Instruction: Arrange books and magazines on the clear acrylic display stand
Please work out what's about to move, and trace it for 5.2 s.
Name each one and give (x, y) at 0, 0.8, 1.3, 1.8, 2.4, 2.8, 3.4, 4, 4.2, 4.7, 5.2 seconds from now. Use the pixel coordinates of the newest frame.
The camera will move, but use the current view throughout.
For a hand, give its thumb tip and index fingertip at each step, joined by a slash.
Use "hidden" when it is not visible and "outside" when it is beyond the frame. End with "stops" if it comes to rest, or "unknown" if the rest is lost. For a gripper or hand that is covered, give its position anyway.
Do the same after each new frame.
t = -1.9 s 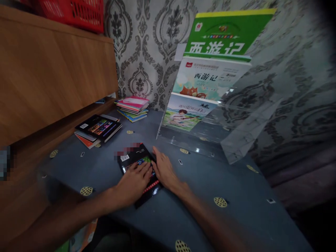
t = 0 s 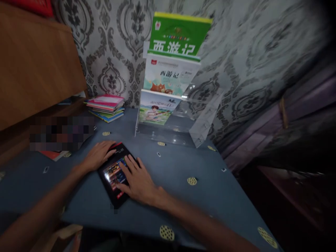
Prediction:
red folk culture book with black back cover: (119, 175) (118, 182) (119, 185) (130, 188) (124, 147) (134, 143) (136, 141) (153, 120) (156, 110) (161, 95) (157, 107)
left hand: (115, 151)/(117, 144) (122, 184)/(122, 165) (120, 201)/(129, 191) unknown
right hand: (114, 187)/(119, 164) (116, 200)/(121, 172) (130, 200)/(123, 189) (147, 210)/(140, 198) (130, 162)/(130, 166) (141, 154)/(140, 157) (143, 152)/(144, 152) (160, 130)/(159, 128) (164, 121)/(162, 119) (169, 108)/(167, 105) (168, 110)/(169, 111)

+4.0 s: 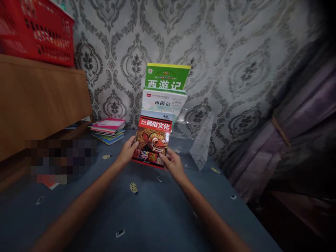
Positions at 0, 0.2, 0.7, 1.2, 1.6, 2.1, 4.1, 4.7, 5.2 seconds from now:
red folk culture book with black back cover: (152, 142) (154, 132) (158, 119) (156, 129) (155, 130) stops
blue military and sports book with black back cover: hidden hidden hidden hidden hidden hidden (69, 156) (69, 156) (59, 159)
left hand: (141, 141)/(143, 137) (141, 134)/(144, 129) (143, 124)/(145, 119) (142, 128)/(142, 125) (141, 128)/(141, 125) (141, 129)/(141, 127) (93, 158)/(80, 151) stops
right hand: (158, 153)/(157, 150) (161, 144)/(159, 141) (165, 131)/(164, 128) (165, 133)/(166, 133) (166, 134)/(167, 131) (166, 135)/(165, 134) unknown

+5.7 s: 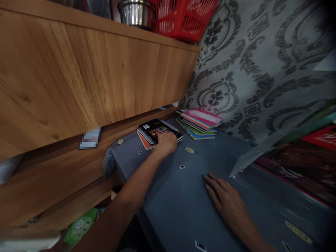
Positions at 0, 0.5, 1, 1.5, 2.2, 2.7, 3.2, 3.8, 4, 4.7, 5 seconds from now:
blue military and sports book with black back cover: (159, 131) (159, 132) (174, 143) (178, 146) (184, 155) (205, 186) (202, 204) (193, 200) (193, 199) stops
left hand: (175, 140)/(170, 135) (177, 140)/(178, 142) (194, 155)/(195, 155) (200, 163)/(199, 160) (177, 139)/(175, 134) (194, 157)/(195, 155) (199, 155)/(204, 154) (200, 145)/(203, 150) (198, 145)/(201, 151) (204, 151)/(200, 154) (205, 168)/(209, 173)
right hand: (206, 186)/(201, 177) (209, 185)/(201, 176) (205, 172)/(197, 167) (194, 158)/(195, 156) (196, 164)/(198, 162) (225, 204)/(224, 203) (205, 211)/(198, 223) (171, 178)/(172, 164) (172, 179)/(177, 165) (207, 188)/(207, 175) (221, 190)/(212, 176)

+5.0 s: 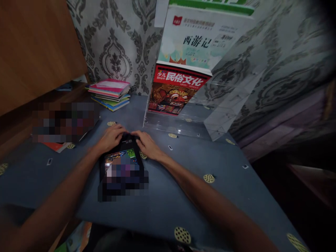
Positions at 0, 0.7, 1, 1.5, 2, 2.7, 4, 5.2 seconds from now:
left hand: (123, 133)/(129, 134) (123, 136)/(131, 134) (123, 136)/(132, 135) (125, 138)/(133, 138) (125, 140)/(133, 139) (130, 146)/(135, 141) (140, 185)/(150, 181) (136, 164)/(140, 164)
right hand: (137, 141)/(130, 135) (140, 141)/(130, 134) (139, 140)/(130, 133) (140, 140)/(130, 134) (139, 140)/(128, 135) (142, 142)/(131, 136) (133, 148)/(131, 141) (137, 187)/(136, 155)

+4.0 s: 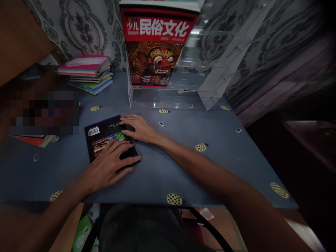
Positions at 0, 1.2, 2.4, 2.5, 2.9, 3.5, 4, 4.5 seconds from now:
blue military and sports book with black back cover: (111, 146) (109, 149) (96, 153) (97, 154) (97, 153) (97, 151) (100, 153) (96, 142)
left hand: (131, 165)/(141, 159) (124, 146)/(129, 146) (127, 133)/(132, 135) (127, 134)/(132, 134) (126, 134)/(132, 135) (123, 131)/(131, 127) (103, 176)/(108, 149) (89, 156)/(95, 151)
right hand: (121, 131)/(118, 124) (129, 167)/(124, 137) (126, 184)/(115, 175) (125, 203)/(115, 192) (128, 194)/(115, 184) (134, 144)/(124, 139) (134, 145)/(124, 139) (136, 146)/(123, 135)

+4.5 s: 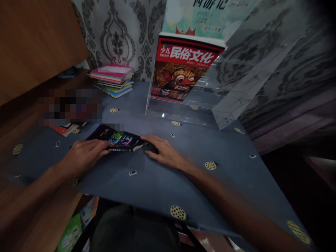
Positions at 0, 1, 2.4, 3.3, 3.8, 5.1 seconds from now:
blue military and sports book with black back cover: (113, 139) (129, 151) stops
left hand: (106, 150)/(110, 147) (113, 137)/(106, 145) (117, 138)/(120, 133) (141, 127)/(146, 131) (139, 126)/(146, 131) (138, 128)/(148, 132)
right hand: (147, 150)/(137, 138) (140, 123)/(142, 125) (118, 144)/(118, 125) (152, 127)/(147, 117) (153, 135)/(147, 124) (149, 184)/(141, 182)

